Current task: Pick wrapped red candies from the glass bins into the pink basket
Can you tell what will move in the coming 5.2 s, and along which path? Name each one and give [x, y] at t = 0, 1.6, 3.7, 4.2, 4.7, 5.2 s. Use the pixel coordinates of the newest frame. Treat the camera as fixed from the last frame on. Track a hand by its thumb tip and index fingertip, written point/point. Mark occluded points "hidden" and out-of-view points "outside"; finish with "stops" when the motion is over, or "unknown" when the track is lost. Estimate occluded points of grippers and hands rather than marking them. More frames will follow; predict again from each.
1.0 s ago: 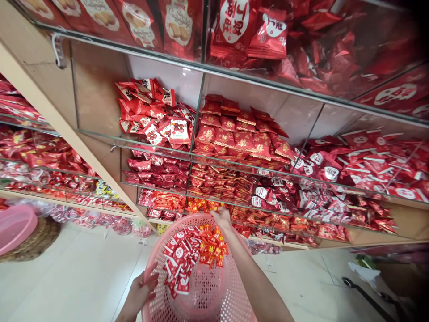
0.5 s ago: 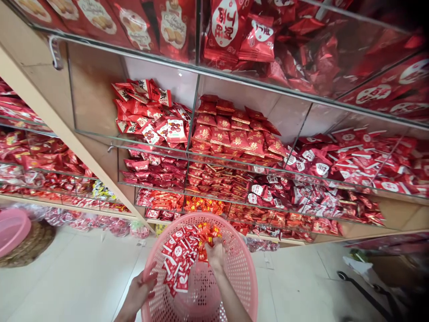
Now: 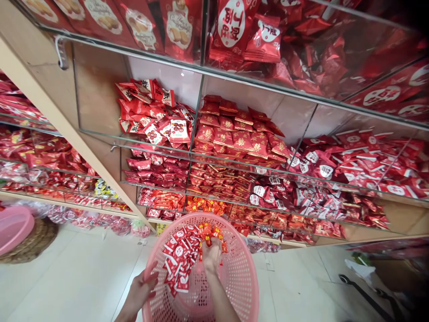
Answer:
right hand: [205, 239]/[209, 240] [204, 206]/[207, 210] [216, 252]/[217, 252] unknown

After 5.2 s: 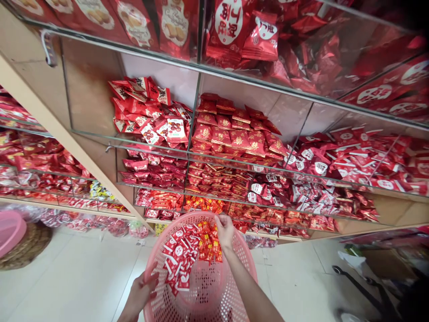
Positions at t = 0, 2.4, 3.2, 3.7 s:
pink perforated plastic basket: [200, 278] hidden [197, 262] [198, 264]

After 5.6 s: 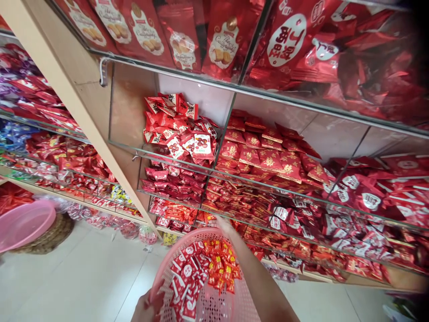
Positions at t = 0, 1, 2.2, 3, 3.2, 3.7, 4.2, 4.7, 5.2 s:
pink perforated plastic basket: hidden [212, 304] hidden hidden [209, 294] [208, 298] [210, 301] [210, 304] [211, 305]
small bunch of red-and-gold wrapped candies: hidden hidden hidden [230, 231] [232, 244] [243, 258] [246, 266] [237, 266] hidden
right hand: [213, 213]/[211, 216] [225, 262]/[227, 257] [223, 219]/[224, 219] [227, 233]/[229, 230] [229, 246]/[232, 243] [244, 258]/[244, 253] [243, 266]/[245, 259] [236, 267]/[239, 262] [226, 264]/[229, 260]

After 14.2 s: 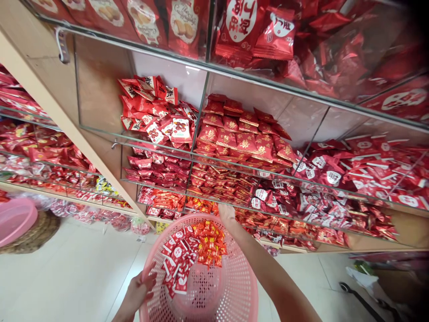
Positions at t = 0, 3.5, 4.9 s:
right hand: [222, 206]/[217, 203] [207, 236]/[210, 229] [205, 253]/[196, 240]

